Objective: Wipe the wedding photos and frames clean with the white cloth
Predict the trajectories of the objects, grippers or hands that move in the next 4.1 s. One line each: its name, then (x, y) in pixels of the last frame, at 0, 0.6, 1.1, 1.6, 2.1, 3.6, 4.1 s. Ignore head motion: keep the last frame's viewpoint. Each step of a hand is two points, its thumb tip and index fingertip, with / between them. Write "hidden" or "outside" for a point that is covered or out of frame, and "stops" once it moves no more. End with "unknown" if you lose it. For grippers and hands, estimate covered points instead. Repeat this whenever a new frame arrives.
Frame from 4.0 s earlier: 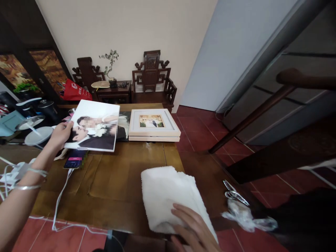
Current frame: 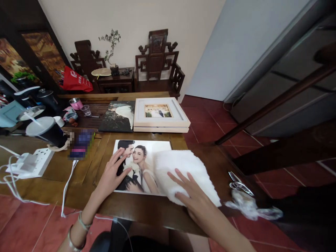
white fluffy cloth: (184, 176) (143, 138) (155, 143) (181, 183) (173, 149) (171, 152) (177, 187)
left hand: (130, 168)/(130, 154) (126, 166)/(124, 152) (125, 165)/(126, 152) stops
right hand: (193, 199)/(175, 201) (144, 153)/(129, 151) (160, 158)/(143, 152) (189, 210)/(171, 209) (172, 165)/(159, 160) (173, 168)/(160, 166) (182, 216)/(166, 213)

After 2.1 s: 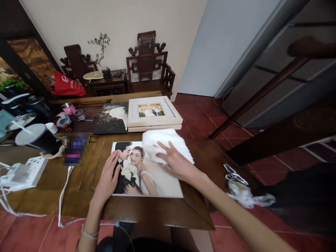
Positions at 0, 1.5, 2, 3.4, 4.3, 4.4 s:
white fluffy cloth: (167, 146) (165, 150) (173, 184) (148, 144) (141, 149) (145, 165)
right hand: (167, 162)/(155, 159) (168, 165)/(156, 164) (180, 213)/(164, 212) (144, 159)/(134, 154) (137, 168)/(127, 162) (145, 190)/(131, 184)

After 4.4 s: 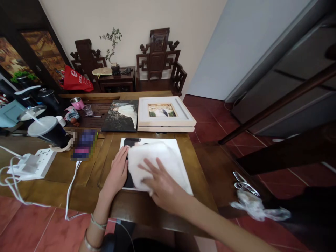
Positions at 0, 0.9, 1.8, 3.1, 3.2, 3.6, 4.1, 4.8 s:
white fluffy cloth: (155, 165) (156, 183) (165, 144) (179, 178) (179, 168) (179, 156) (175, 147) (181, 178)
right hand: (154, 191)/(139, 184) (162, 215)/(144, 212) (158, 146)/(156, 142) (193, 208)/(181, 209) (188, 194)/(177, 194) (181, 178)/(171, 178) (177, 160)/(168, 160) (194, 208)/(179, 207)

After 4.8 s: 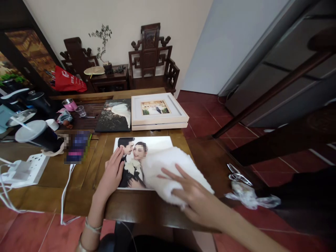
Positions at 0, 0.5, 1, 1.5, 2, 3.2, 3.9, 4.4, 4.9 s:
white fluffy cloth: (175, 176) (169, 149) (173, 164) (172, 176) (159, 143) (153, 179) (146, 148) (156, 163) (143, 172)
right hand: (188, 204)/(173, 204) (171, 162)/(162, 161) (176, 187)/(162, 184) (176, 204)/(162, 201) (157, 156)/(145, 152) (149, 209)/(138, 203) (139, 163)/(132, 158) (157, 194)/(142, 185) (141, 199)/(129, 197)

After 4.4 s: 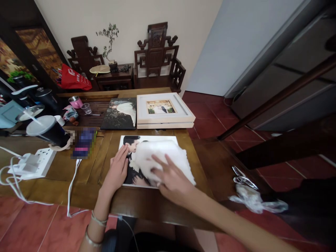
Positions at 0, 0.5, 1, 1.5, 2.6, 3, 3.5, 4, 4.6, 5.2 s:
white fluffy cloth: (162, 161) (148, 169) (159, 144) (156, 139) (174, 141) (184, 195) (172, 141) (182, 185) (176, 157) (165, 149)
right hand: (162, 191)/(146, 182) (146, 195)/(134, 192) (152, 156)/(143, 155) (149, 146)/(143, 142) (173, 153)/(166, 153) (209, 235)/(187, 231) (173, 151)/(166, 152) (196, 217)/(179, 213) (178, 175)/(167, 172) (166, 165)/(155, 164)

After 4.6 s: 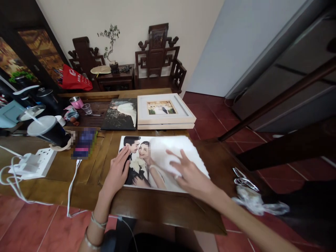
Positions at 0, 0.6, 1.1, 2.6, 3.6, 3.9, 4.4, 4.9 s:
white fluffy cloth: (177, 157) (166, 150) (171, 176) (154, 142) (148, 155) (157, 182) (137, 140) (177, 142)
left hand: (129, 161)/(133, 149) (129, 161)/(133, 149) (129, 161)/(133, 149) (129, 161)/(132, 149) (125, 159)/(127, 145) (126, 161)/(128, 146) (130, 162)/(132, 151) (131, 162)/(132, 150)
right hand: (179, 176)/(168, 173) (167, 166)/(156, 165) (175, 203)/(160, 199) (144, 152)/(138, 151) (142, 175)/(133, 170) (162, 207)/(148, 206) (128, 146)/(125, 148) (171, 148)/(164, 148)

